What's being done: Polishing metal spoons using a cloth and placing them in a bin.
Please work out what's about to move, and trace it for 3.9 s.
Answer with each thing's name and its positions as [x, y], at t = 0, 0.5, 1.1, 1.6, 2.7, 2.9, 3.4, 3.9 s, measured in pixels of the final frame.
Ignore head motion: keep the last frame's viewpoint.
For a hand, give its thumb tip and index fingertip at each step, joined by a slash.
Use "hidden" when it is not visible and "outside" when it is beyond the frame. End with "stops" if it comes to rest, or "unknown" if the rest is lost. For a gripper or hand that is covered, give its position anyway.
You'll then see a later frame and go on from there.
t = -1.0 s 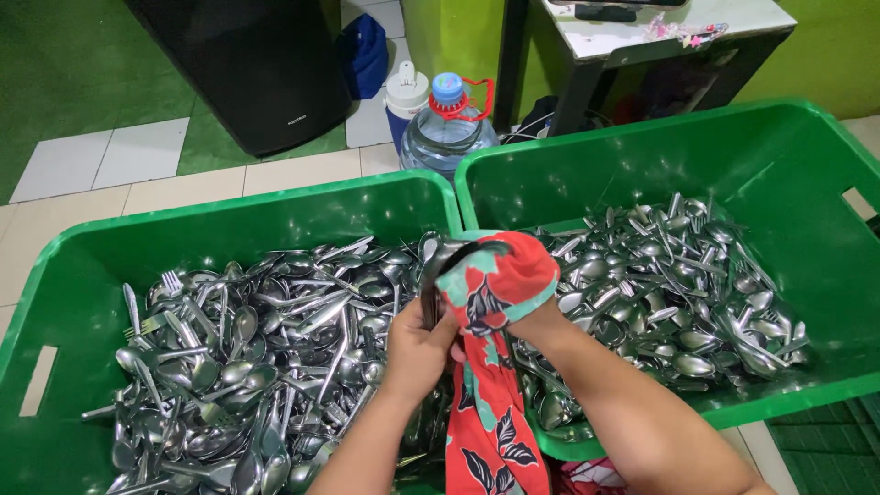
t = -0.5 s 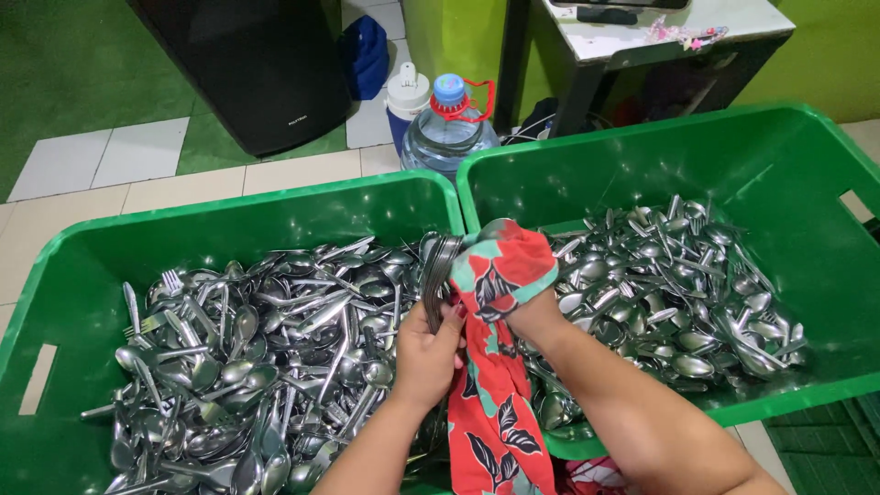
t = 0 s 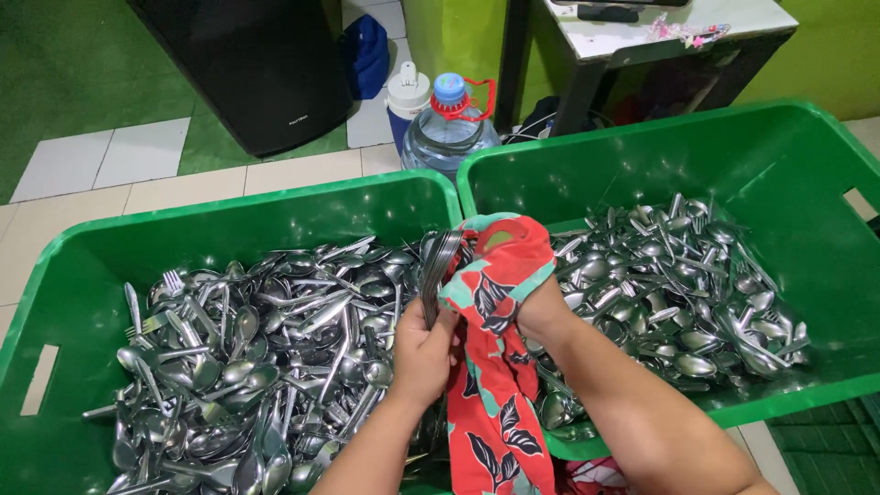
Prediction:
red floral cloth: [495, 344] [499, 351] [496, 357] [491, 359] [494, 352] [492, 351] [494, 359] [492, 364]
metal spoon: [475, 276] [473, 287] [486, 245] [501, 248] [437, 281] hidden hidden hidden
left hand: [450, 307]/[452, 319] [451, 309]/[451, 323] [452, 311]/[451, 306] [456, 306]/[455, 308] [437, 299]/[458, 312] [462, 310]/[471, 326] [463, 305]/[457, 317] [456, 289]/[463, 297]
right hand: [473, 283]/[480, 261] [479, 274]/[487, 255] [450, 285]/[459, 270] [460, 288]/[469, 276] [462, 267]/[480, 254] [456, 267]/[472, 246] [467, 288]/[489, 242] [478, 275]/[474, 268]

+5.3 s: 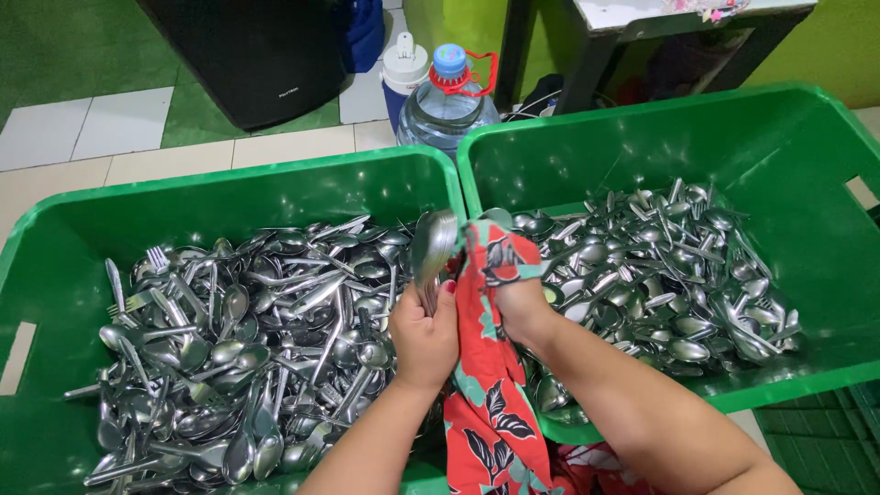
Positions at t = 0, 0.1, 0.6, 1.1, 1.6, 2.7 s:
metal spoon: [487, 234] [472, 239] [489, 236] [490, 229] [490, 212] hidden
left hand: [448, 284]/[443, 297] [443, 279]/[440, 281] [453, 280]/[446, 285] [458, 284]/[439, 295] [416, 275]/[428, 290] [456, 287]/[452, 309]
right hand: [476, 232]/[469, 248] [460, 251]/[464, 273] [464, 257]/[472, 263] [453, 275]/[462, 265] [458, 256]/[464, 252] [487, 246]/[484, 251]

